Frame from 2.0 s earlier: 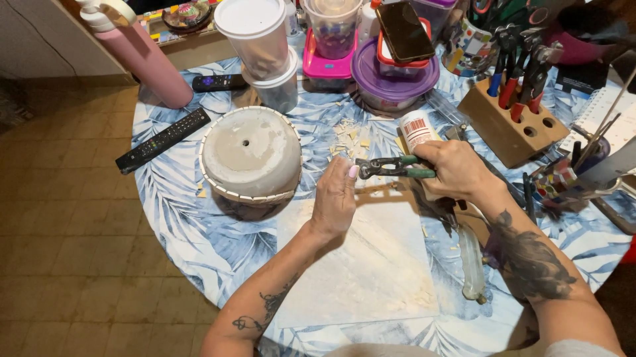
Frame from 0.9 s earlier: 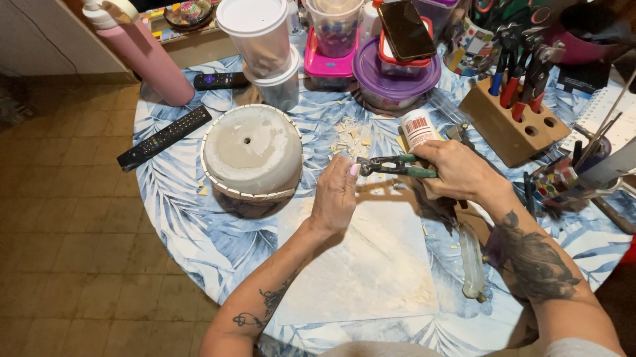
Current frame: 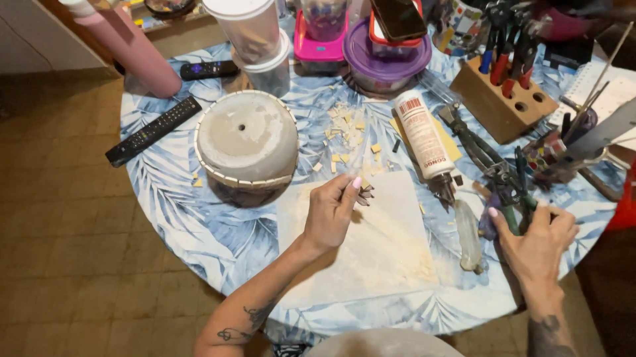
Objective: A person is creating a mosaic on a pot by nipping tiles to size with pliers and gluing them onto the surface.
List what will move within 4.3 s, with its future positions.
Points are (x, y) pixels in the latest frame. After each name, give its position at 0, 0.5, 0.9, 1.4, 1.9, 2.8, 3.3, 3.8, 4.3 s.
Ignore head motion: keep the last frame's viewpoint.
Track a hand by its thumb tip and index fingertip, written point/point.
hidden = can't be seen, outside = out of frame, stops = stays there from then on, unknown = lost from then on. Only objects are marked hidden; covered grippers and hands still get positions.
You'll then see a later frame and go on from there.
small yellow tile piece: (365, 184) (378, 226) (389, 236) (395, 252) (389, 248) hidden hidden hidden hidden
left hand: (357, 181)/(365, 194) (370, 224)/(385, 233) (381, 245)/(382, 247) (397, 258)/(395, 239) (393, 257)/(388, 240) (390, 328)/(381, 274) (392, 332)/(382, 276) (395, 340)/(384, 275) (396, 347)/(385, 277)
right hand: (495, 215)/(534, 208) (399, 231)/(400, 218) (396, 232)/(394, 228) (395, 244)/(417, 225) (389, 247)/(393, 266) (340, 216)/(348, 218) (331, 209)/(339, 213) (372, 246)/(380, 249) (406, 272)/(417, 275)

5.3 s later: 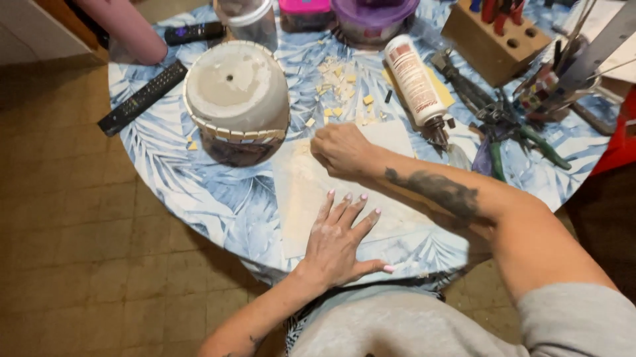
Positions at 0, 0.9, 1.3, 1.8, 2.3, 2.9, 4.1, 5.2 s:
left hand: (394, 271)/(380, 212) (390, 273)/(378, 211) (390, 272)/(377, 213) (394, 225)/(380, 179) (387, 216)/(383, 185) (383, 261)/(371, 219) (382, 272)/(369, 219) (392, 217)/(389, 185)
right hand: (320, 153)/(328, 155) (399, 201)/(408, 205) (320, 160)/(330, 162) (396, 193)/(406, 210) (386, 196)/(393, 211) (315, 160)/(320, 160) (362, 189)/(366, 188) (392, 198)/(397, 215)

